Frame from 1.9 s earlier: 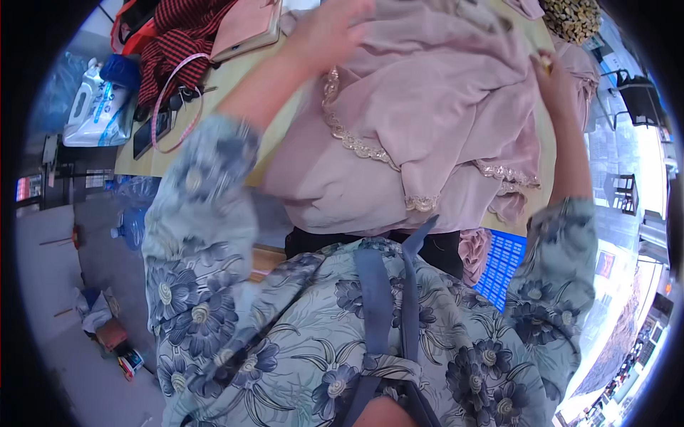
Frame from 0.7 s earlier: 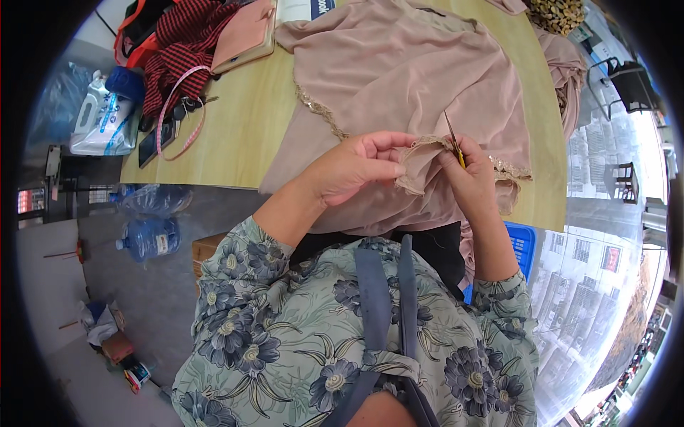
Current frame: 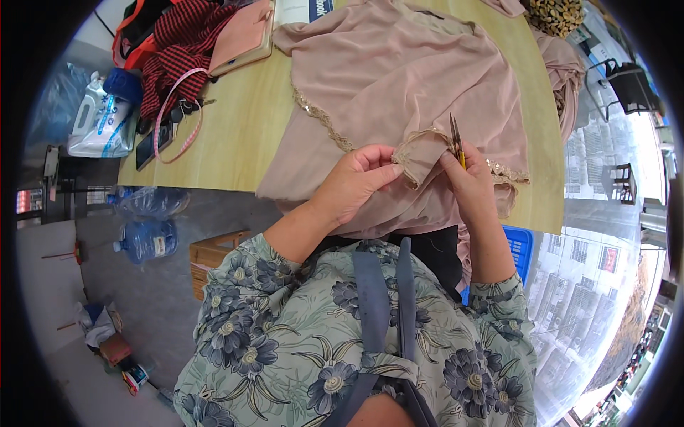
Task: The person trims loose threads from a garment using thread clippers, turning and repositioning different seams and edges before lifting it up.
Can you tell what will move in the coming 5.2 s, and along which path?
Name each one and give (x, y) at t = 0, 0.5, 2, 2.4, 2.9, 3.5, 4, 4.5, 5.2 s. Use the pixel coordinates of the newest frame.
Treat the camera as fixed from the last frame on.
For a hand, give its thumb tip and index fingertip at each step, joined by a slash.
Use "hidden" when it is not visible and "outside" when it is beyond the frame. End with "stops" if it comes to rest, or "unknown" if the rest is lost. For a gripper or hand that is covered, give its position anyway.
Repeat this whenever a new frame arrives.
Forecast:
pink dress with sequin trim: (402, 109) (403, 104) (404, 104) (402, 103) (402, 100) (405, 99) stops
yellow-handled thread clippers: (458, 147) (467, 173) (448, 182) (449, 179) (451, 177) (475, 173) (461, 159) (473, 170) (548, 213)
left hand: (398, 167)/(406, 155) (400, 159)/(410, 150) (413, 167)/(426, 163) (416, 169)/(427, 164) (415, 167)/(425, 163) (415, 163)/(427, 159) (417, 157)/(431, 153) (413, 155)/(425, 154) (401, 129)/(412, 128)
right hand: (441, 152)/(436, 148) (435, 170)/(443, 145) (441, 190)/(447, 168) unknown

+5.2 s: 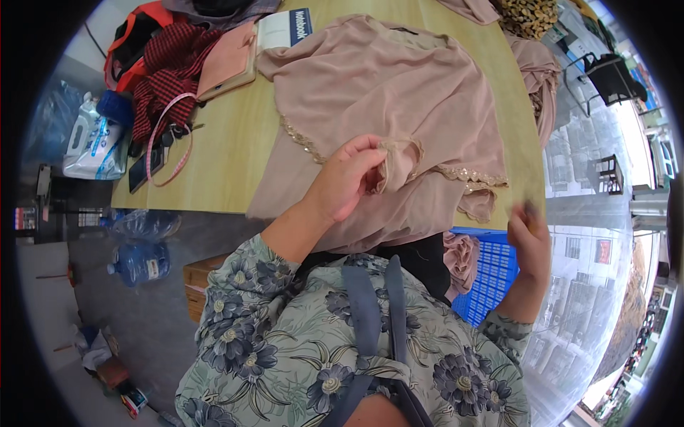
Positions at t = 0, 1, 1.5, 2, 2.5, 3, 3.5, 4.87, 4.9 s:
pink dress with sequin trim: (383, 120) (373, 115) (396, 126) (420, 78) (383, 111) (389, 115) (397, 127) (379, 119) (379, 119)
yellow-handled thread clippers: (528, 211) (440, 165) (660, 205) hidden (438, 78) (467, 55) (447, 106) (371, 84) (371, 84)
left hand: (377, 146)/(387, 144) (350, 137)/(363, 123) (329, 103)/(332, 89) outside (325, 89)/(315, 81) (275, 145)/(274, 143) (312, 145)/(310, 140) (354, 99)/(346, 89) (355, 99)/(346, 90)
right hand: (509, 212)/(509, 203) (426, 166)/(430, 151) (655, 196)/(643, 153) unknown

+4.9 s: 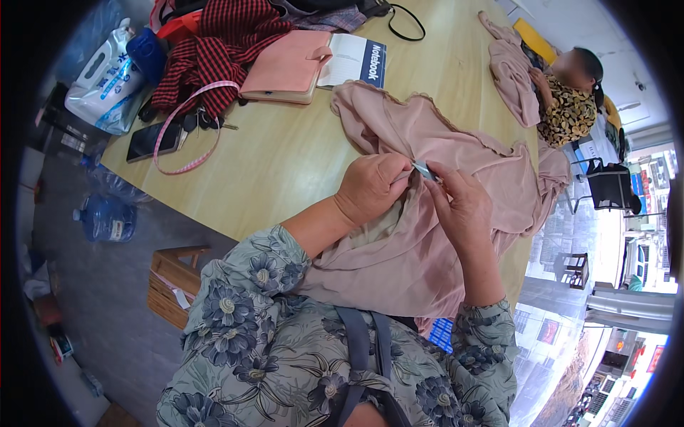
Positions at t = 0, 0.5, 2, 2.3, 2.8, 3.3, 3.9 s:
yellow-handled thread clippers: (430, 174) (429, 175) (489, 245) (461, 236) (453, 228) (451, 224) (444, 217)
left hand: (407, 178)/(405, 168) (404, 180)/(407, 169) (388, 263)/(388, 256) (402, 172)/(412, 162) (408, 171)/(413, 167) (418, 185)/(418, 188) (420, 196)/(422, 195)
right hand: (430, 182)/(433, 168) (431, 183)/(433, 171) (483, 241)/(484, 239) (453, 236)/(459, 227) (442, 228)/(450, 215) (439, 227)/(453, 209) (436, 223)/(445, 207)

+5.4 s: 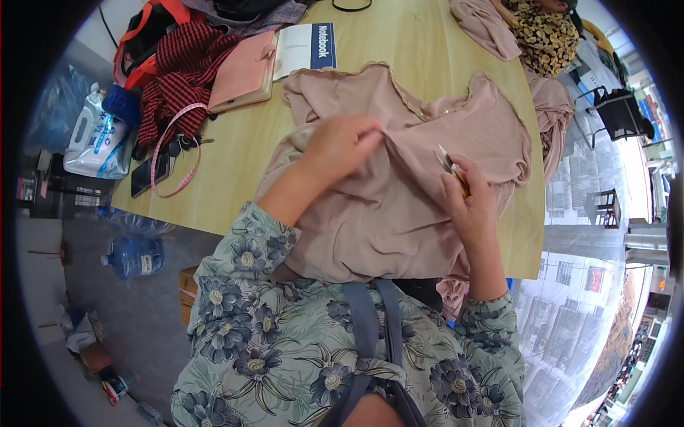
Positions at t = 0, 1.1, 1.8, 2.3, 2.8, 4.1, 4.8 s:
pink dress with sequin trim: (393, 173) (406, 186) (410, 197) (409, 200) (408, 187) (395, 185) (395, 186)
yellow-handled thread clippers: (454, 172) (442, 235) (460, 206) (454, 203) (463, 204) (452, 194) (470, 187)
left hand: (376, 139)/(379, 134) (432, 157)/(426, 160) (443, 165)/(438, 178) (443, 170)/(438, 183) (428, 142)/(436, 150) (383, 135)/(403, 137) (384, 147)/(392, 146)
right hand: (446, 175)/(455, 158) (433, 237)/(437, 220) (452, 210)/(460, 193) (448, 208)/(455, 192) (451, 200)/(461, 188) (431, 190)/(442, 181) (452, 187)/(457, 184)

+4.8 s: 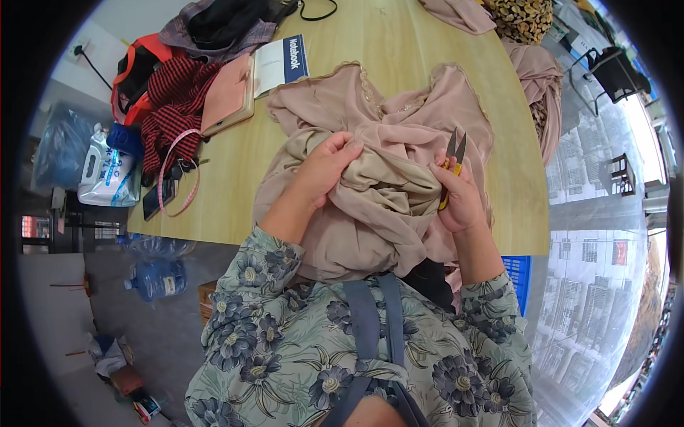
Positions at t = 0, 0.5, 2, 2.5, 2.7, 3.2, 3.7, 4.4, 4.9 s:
yellow-handled thread clippers: (452, 164) (447, 166) (441, 185) (427, 194) (424, 193) (424, 192) (429, 195) (438, 192) (447, 177)
left hand: (359, 140)/(369, 138) (390, 171)/(393, 163) (386, 165)/(394, 166) (383, 169)/(389, 169) (382, 170)/(389, 169) (382, 170)/(388, 170) (381, 173)/(388, 171) (384, 169)/(391, 167) (379, 175)/(376, 163)
right hand: (433, 167)/(439, 164) (429, 169)/(431, 164) (433, 192)/(436, 173) (419, 201)/(422, 182) (417, 201)/(419, 181) (417, 199)/(418, 179) (419, 203)/(423, 182) (421, 193)/(423, 178) (430, 178)/(429, 179)

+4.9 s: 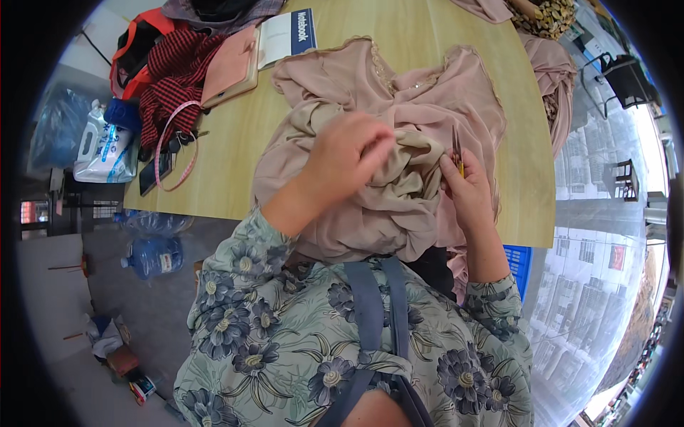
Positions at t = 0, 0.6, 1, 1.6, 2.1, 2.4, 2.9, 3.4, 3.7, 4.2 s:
pink dress with sequin trim: (390, 158) (380, 154) (379, 155) (381, 154) (386, 150) (389, 153) (393, 141) (394, 138) (388, 140) (394, 133)
yellow-handled thread clippers: (458, 158) (474, 157) (469, 158) (477, 160) (462, 191) (479, 152) (509, 140) (413, 190) (444, 143) (465, 183)
left hand: (389, 149)/(386, 137) (386, 236)/(394, 230) (407, 225)/(405, 209) (393, 221)/(402, 217) (324, 138)/(323, 128) (377, 184)/(384, 154) (398, 79)/(398, 58) (381, 84)/(384, 55) (350, 186)/(366, 155) (366, 76)/(361, 64)
right hand: (441, 158)/(439, 159) (466, 145)/(464, 149) (460, 149)/(457, 153) (473, 149)/(469, 153) (450, 195)/(459, 186) (481, 156)/(484, 147) (496, 135)/(502, 136) (418, 193)/(422, 184) (451, 148)/(451, 135) (457, 180)/(459, 163)

